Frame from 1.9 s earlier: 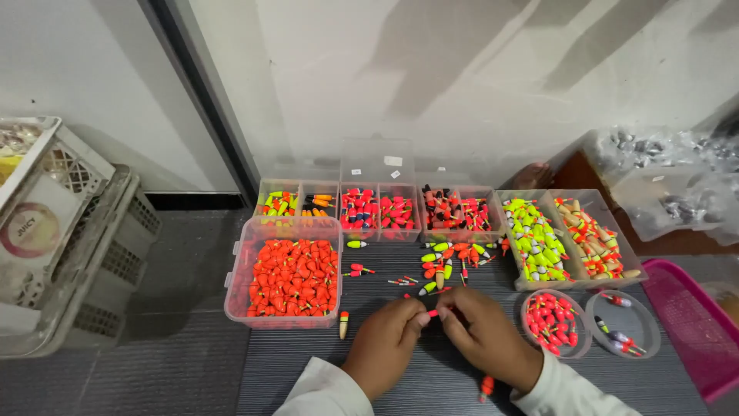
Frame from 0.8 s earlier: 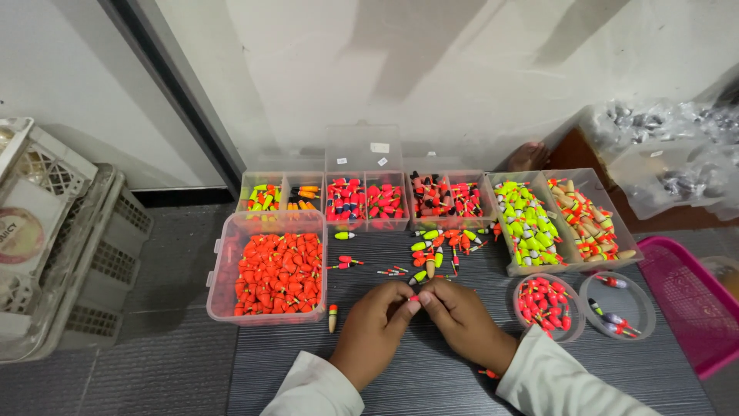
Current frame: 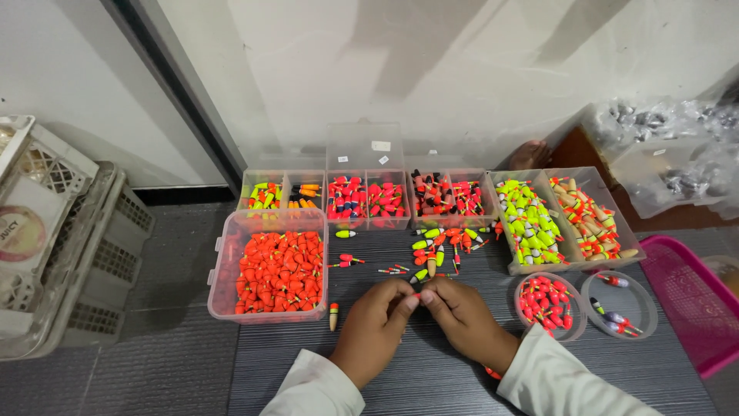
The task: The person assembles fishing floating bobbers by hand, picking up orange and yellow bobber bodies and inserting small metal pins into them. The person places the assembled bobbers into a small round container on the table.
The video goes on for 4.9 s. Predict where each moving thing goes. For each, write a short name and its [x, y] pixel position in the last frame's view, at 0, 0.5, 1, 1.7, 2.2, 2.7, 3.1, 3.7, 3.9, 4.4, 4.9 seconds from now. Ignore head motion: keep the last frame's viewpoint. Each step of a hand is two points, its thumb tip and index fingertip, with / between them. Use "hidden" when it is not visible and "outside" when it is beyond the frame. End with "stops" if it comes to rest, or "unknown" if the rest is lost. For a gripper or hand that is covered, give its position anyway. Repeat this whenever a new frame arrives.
small pink bobber: [417, 297] [417, 296] [418, 297] [477, 215] hidden hidden hidden hidden hidden hidden hidden
small pink bobber: [345, 257] [345, 257] [345, 257] [345, 257] [345, 257] [345, 257] [345, 257] [413, 270] [440, 276] [444, 302] [445, 294]
left hand: [414, 299]/[414, 303] [408, 294]/[413, 310] [411, 299]/[409, 309] [423, 314]/[427, 300] [424, 315]/[430, 308] [507, 412]/[540, 398] [482, 388]/[476, 322] [453, 335]/[456, 306] [440, 316]/[435, 301] [440, 302]/[440, 319] [435, 297]/[438, 313]
right hand: [425, 294]/[425, 306] [426, 294]/[424, 304] [428, 294]/[425, 305] [479, 215]/[479, 211] [489, 255]/[488, 261] [427, 270]/[416, 267] [349, 274]/[340, 252] [404, 276]/[400, 268] [449, 286]/[449, 273] [448, 301]/[450, 303] [450, 300]/[443, 283]

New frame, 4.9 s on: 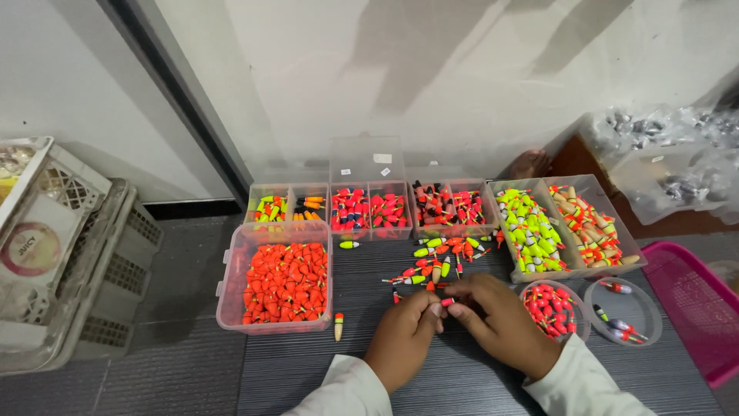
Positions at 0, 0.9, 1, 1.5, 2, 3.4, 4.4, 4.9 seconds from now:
right hand: [452, 309]/[446, 292] [452, 308]/[450, 301] [452, 306]/[454, 311] [454, 306]/[455, 313] [449, 312]/[448, 302] [462, 260]/[479, 255] [453, 315]/[451, 310] [457, 310]/[454, 319]

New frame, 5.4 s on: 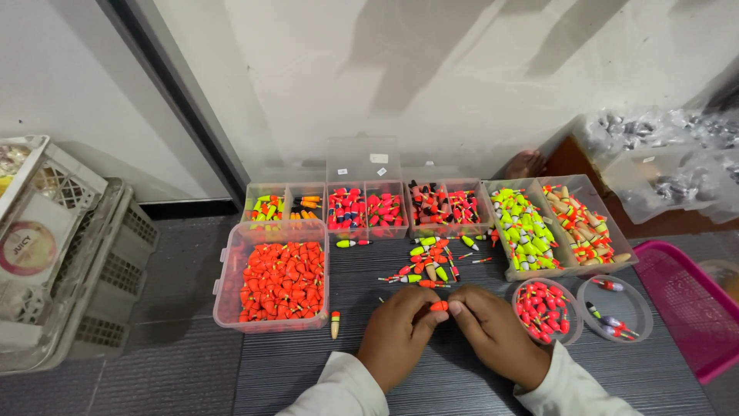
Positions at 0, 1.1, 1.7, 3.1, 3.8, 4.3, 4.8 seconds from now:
orange bobber: [439, 306] [441, 306] [437, 303] [412, 323] stops
left hand: [445, 311]/[440, 308] [443, 311]/[442, 309] [437, 303]/[439, 295] [408, 290]/[409, 295] [413, 293]/[412, 305] stops
right hand: [453, 305]/[449, 314] [454, 302]/[450, 311] [450, 306]/[444, 310] [425, 294]/[419, 276] [426, 294]/[428, 297] [424, 301]/[422, 280] [425, 299]/[423, 295]

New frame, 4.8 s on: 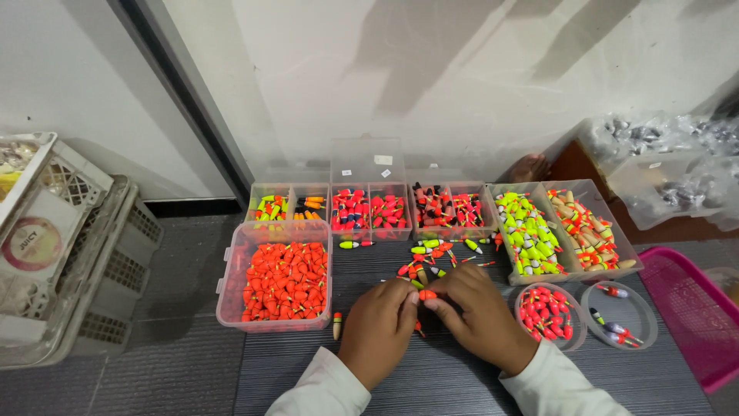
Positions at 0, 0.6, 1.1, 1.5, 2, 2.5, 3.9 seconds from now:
orange bobber: [499, 239] [499, 239] [499, 239] [499, 239] [499, 239] hidden [430, 316]
left hand: [413, 295]/[414, 305] [413, 294]/[416, 298] [416, 295]/[416, 305] [417, 297]/[416, 307] [419, 304]/[419, 301] [319, 262]/[304, 264] [442, 323]/[428, 316]
right hand: [427, 302]/[425, 298] [428, 305]/[427, 283] [430, 301]/[431, 300] [433, 299]/[431, 305] [455, 295]/[448, 287] [492, 243]/[492, 249] [442, 315]/[443, 327]

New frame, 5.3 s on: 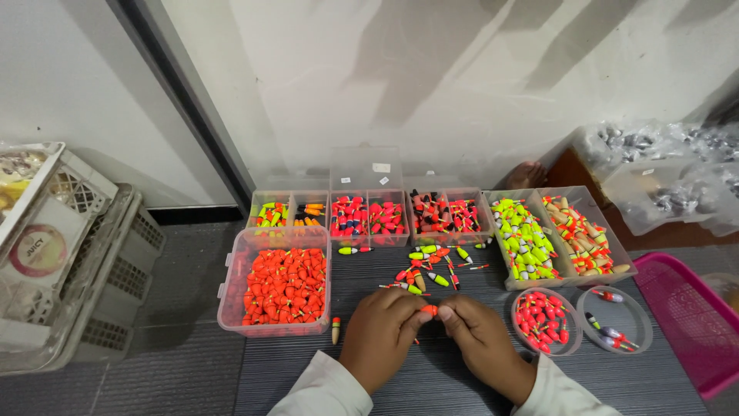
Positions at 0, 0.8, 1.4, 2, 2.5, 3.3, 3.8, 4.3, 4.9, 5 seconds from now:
orange bobber: [407, 331] [407, 331] [407, 331] [407, 331] [411, 327] [422, 317] stops
left hand: [428, 314]/[427, 309] [429, 313]/[428, 307] [432, 315]/[431, 299] [319, 273]/[295, 252] [392, 329]/[399, 329] [429, 324]/[416, 322] [430, 323]/[421, 317] [429, 317]/[422, 317] [431, 325]/[421, 320] [435, 326]/[423, 315]
right hand: [443, 310]/[444, 330] [442, 307]/[442, 326] [444, 307]/[439, 319] [412, 347]/[422, 332] [419, 333]/[422, 329] [433, 319]/[432, 330] [440, 314]/[437, 328] stops

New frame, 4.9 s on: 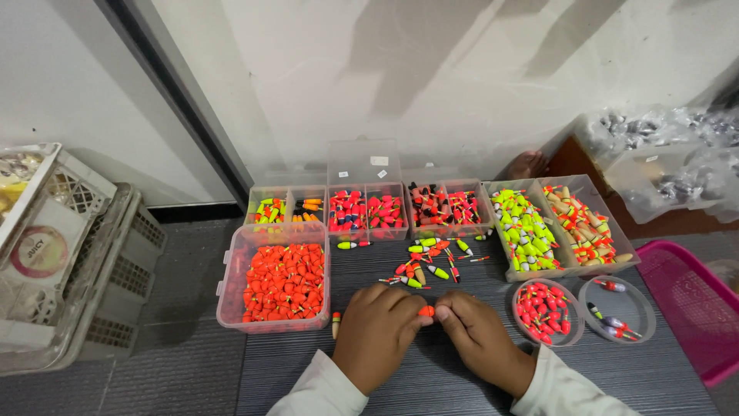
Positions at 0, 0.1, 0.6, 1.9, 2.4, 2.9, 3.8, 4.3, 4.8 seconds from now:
orange bobber: [435, 252] [435, 252] [435, 252] hidden [409, 292] stops
left hand: [430, 319]/[419, 314] [433, 319]/[422, 308] [430, 314]/[421, 316] [413, 302]/[413, 282] [397, 290]/[399, 293] stops
right hand: [440, 310]/[437, 320] [439, 311]/[436, 321] [442, 311]/[436, 316] [436, 262]/[437, 255] [407, 304]/[408, 287] [409, 296]/[407, 288] [411, 297]/[410, 292] [410, 300]/[406, 286] [414, 295]/[411, 294]

